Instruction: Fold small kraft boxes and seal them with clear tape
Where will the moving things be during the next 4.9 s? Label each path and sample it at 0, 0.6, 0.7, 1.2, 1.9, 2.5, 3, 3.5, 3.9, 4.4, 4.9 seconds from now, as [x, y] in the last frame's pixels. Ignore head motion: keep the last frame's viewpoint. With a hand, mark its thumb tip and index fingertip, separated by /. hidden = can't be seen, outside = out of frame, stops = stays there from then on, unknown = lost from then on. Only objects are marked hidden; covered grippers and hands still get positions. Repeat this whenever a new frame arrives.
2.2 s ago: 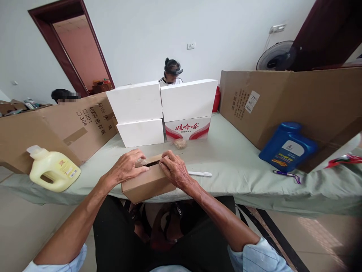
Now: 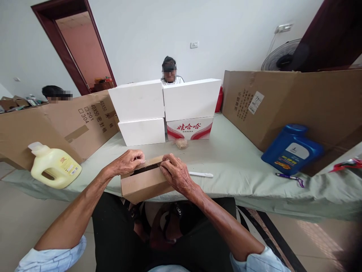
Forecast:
small kraft box: [147, 181] [146, 178] [147, 178] [149, 178] [150, 180] [150, 180] [150, 180] [150, 180] [150, 180] [151, 196] [150, 188]
strip of clear tape: [141, 161] [139, 151] [140, 149] [150, 143] [162, 142] [158, 146] [160, 148] [161, 149] [163, 145] [186, 137] [177, 141]
left hand: [145, 160]/[138, 164] [142, 150]/[137, 154] [142, 149]/[137, 152] [149, 136]/[144, 141] [155, 140]/[153, 143] [158, 145]/[158, 147] [160, 147]/[162, 150] [161, 149]/[163, 151] [163, 147]/[157, 147] [151, 194]/[164, 174] [157, 185]/[164, 178]
right hand: [163, 165]/[160, 169] [161, 166]/[160, 170] [161, 166]/[161, 171] [158, 160]/[160, 150] [170, 139]/[170, 143] [160, 146]/[159, 146] [160, 147]/[161, 149] [161, 146]/[161, 150] [167, 139]/[167, 144] [187, 136]/[184, 137] [180, 144]/[179, 144]

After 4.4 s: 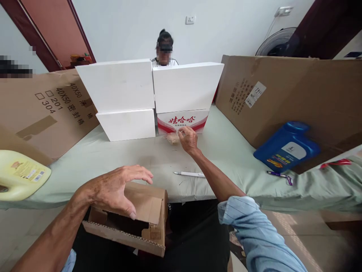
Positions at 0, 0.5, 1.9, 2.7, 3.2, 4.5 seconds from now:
small kraft box: [133, 221] [133, 207] [126, 209] [131, 207] [133, 200] [134, 200]
strip of clear tape: [179, 132] [169, 136] hidden hidden hidden hidden
left hand: [135, 215]/[151, 185] [143, 201]/[152, 190] [101, 185]/[109, 181] [96, 196]/[89, 200] [107, 189]/[117, 181] [108, 203]/[87, 180]
right hand: [180, 131]/[177, 132] [171, 139]/[170, 139] [155, 187]/[146, 177] [149, 168]/[150, 168] [142, 181]/[148, 157] [170, 204]/[159, 173]

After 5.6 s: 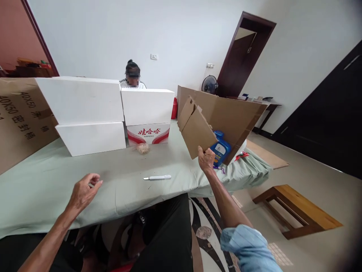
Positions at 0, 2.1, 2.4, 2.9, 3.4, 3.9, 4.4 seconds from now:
small kraft box: [196, 128] [175, 130] stops
white utility knife: [158, 178] [158, 178] [158, 178] [153, 174] [156, 174] [156, 173] [120, 167]
left hand: [101, 180]/[98, 179] [113, 189]/[112, 191] [110, 188]/[112, 190] [108, 199]/[112, 195] [108, 216]/[115, 204] [103, 225]/[113, 213] [83, 200]/[89, 196]
right hand: [199, 146]/[199, 153] [175, 143]/[175, 142] [163, 157]/[167, 159] [156, 179]/[158, 177] [158, 176]/[160, 178] [159, 175]/[160, 177] [124, 168]/[126, 170]

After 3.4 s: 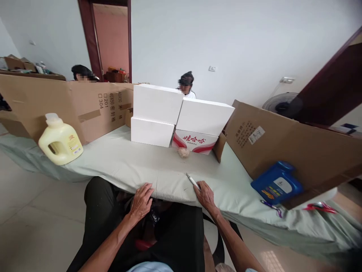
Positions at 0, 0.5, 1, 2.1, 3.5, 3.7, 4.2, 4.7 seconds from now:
small kraft box: [128, 118] [128, 118] [128, 118] [121, 125] [153, 176] [152, 177] [149, 170] [146, 171]
white utility knife: [193, 182] [195, 181] [165, 164] [164, 164] hidden hidden hidden hidden
left hand: [148, 197]/[155, 191] [144, 202]/[152, 197] [138, 177]/[142, 175] [118, 130]/[116, 129] [136, 174]/[140, 165] [136, 169]/[138, 165] [142, 158]/[132, 163] [134, 162]/[137, 156]
right hand: [195, 184]/[196, 187] [197, 184]/[197, 187] [167, 165]/[168, 167] [168, 165]/[167, 168] [165, 171]/[165, 172] [166, 170]/[167, 168] [164, 160]/[165, 149] [161, 154]/[159, 156]

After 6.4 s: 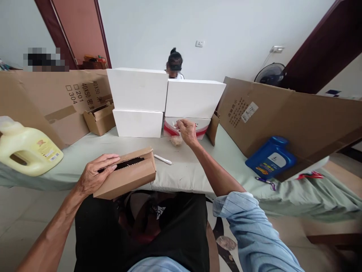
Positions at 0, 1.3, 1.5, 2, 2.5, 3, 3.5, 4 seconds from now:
strip of clear tape: [176, 126] [177, 136] hidden hidden hidden hidden hidden hidden
left hand: [116, 165]/[121, 161] [119, 165]/[125, 159] [118, 165]/[125, 159] [118, 167]/[124, 161] [119, 164]/[124, 158] [114, 156]/[116, 154] [107, 160]/[115, 161] [107, 185]/[117, 165]
right hand: [177, 121]/[174, 125] [181, 135]/[179, 136] [177, 138]/[176, 139] [170, 152]/[171, 146] [172, 144]/[174, 141] [150, 156]/[149, 151] [137, 179]/[138, 161] [144, 173]/[150, 176]

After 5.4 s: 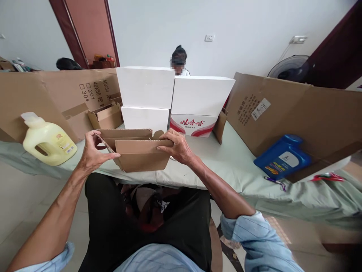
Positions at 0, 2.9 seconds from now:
left hand: [119, 152]/[101, 135] [125, 155]/[105, 142]

